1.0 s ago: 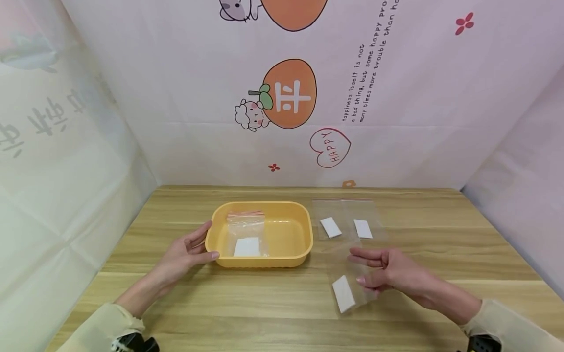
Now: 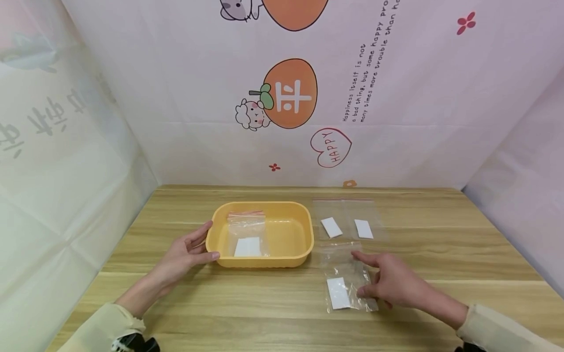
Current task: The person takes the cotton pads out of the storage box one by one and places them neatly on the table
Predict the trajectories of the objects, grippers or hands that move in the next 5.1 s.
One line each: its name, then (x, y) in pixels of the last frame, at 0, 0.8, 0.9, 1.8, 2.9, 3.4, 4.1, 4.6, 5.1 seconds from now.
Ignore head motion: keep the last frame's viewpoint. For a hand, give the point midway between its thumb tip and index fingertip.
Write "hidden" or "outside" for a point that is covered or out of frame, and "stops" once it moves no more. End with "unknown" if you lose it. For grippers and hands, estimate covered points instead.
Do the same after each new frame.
right hand: (358, 273) (356, 281) (357, 282) (359, 271) (281, 230) (266, 231) (265, 237) (262, 232) (249, 227)

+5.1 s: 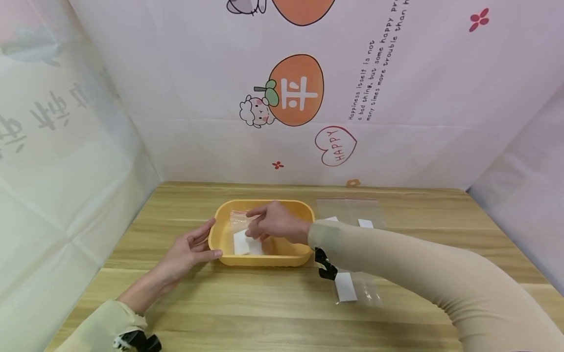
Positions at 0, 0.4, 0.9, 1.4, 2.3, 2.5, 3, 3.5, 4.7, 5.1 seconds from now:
clear zip bag with white cotton pad: (248, 234) (246, 233) (254, 222) (272, 209) (340, 220) (359, 234) (385, 263) (397, 276) (402, 280) (401, 280)
right hand: (252, 226) (247, 225) (257, 214) (274, 203) (344, 212) (362, 224) (392, 252) (400, 264) (404, 273) (406, 273)

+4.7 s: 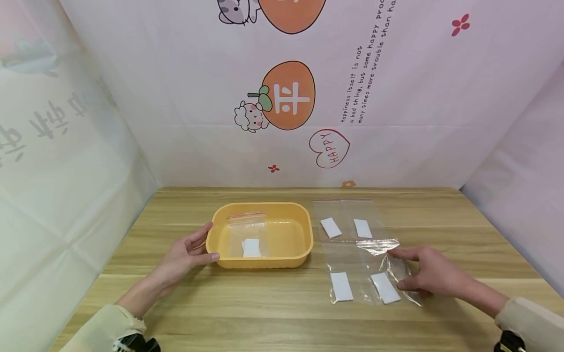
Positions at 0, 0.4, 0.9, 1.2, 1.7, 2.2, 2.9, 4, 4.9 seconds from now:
right hand: (398, 271) (401, 271) (399, 261) (381, 248) (323, 225) (278, 225) (266, 235) (269, 237) (250, 230)

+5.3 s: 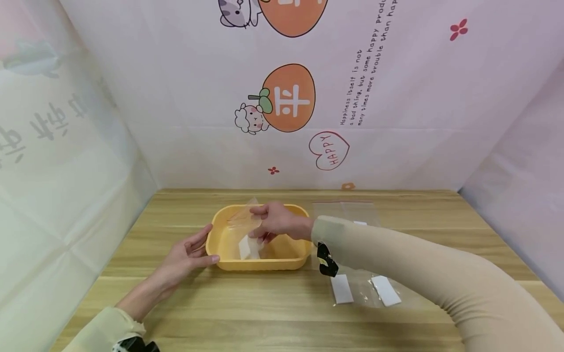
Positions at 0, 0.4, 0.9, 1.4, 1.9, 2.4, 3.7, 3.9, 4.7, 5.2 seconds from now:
clear zip bag with white cotton pad: (248, 230) (260, 219) (280, 212) (313, 216) (361, 226) (406, 253) (438, 278) (438, 278) (437, 279) (427, 288)
right hand: (255, 223) (262, 209) (284, 201) (318, 203) (367, 213) (408, 237) (437, 265) (438, 267) (437, 270) (435, 255)

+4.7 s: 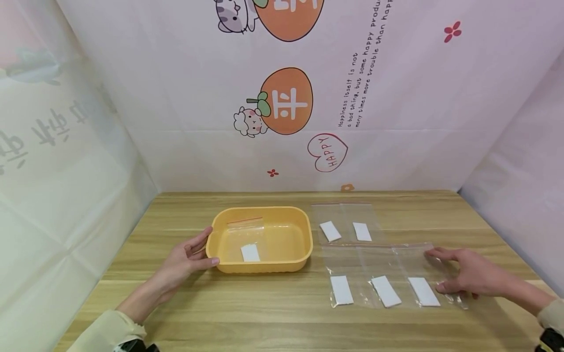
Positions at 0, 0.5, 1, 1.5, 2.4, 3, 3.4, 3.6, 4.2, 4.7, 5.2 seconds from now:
clear zip bag with white cotton pad: (247, 241) (247, 241) (247, 241) (247, 241) (247, 241) (246, 241) (243, 240) (243, 239) (253, 232) (265, 222) (298, 207)
right hand: (437, 271) (434, 255) (363, 226) (283, 228) (263, 239) (263, 240) (259, 234) (256, 235) (256, 230) (268, 217) (300, 201)

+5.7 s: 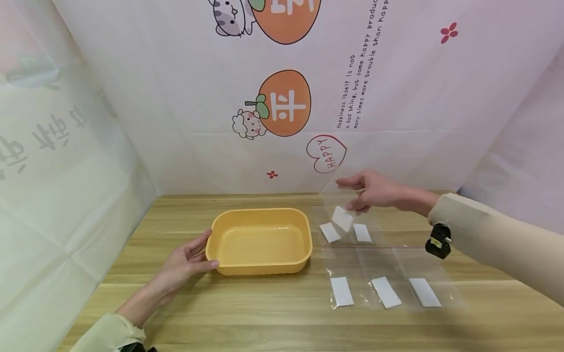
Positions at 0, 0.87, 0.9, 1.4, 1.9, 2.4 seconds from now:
clear zip bag with white cotton pad: (344, 204) (388, 217) (388, 218) (396, 222) stops
right hand: (347, 197) (393, 207) (394, 207) (403, 214) (405, 219) (407, 223)

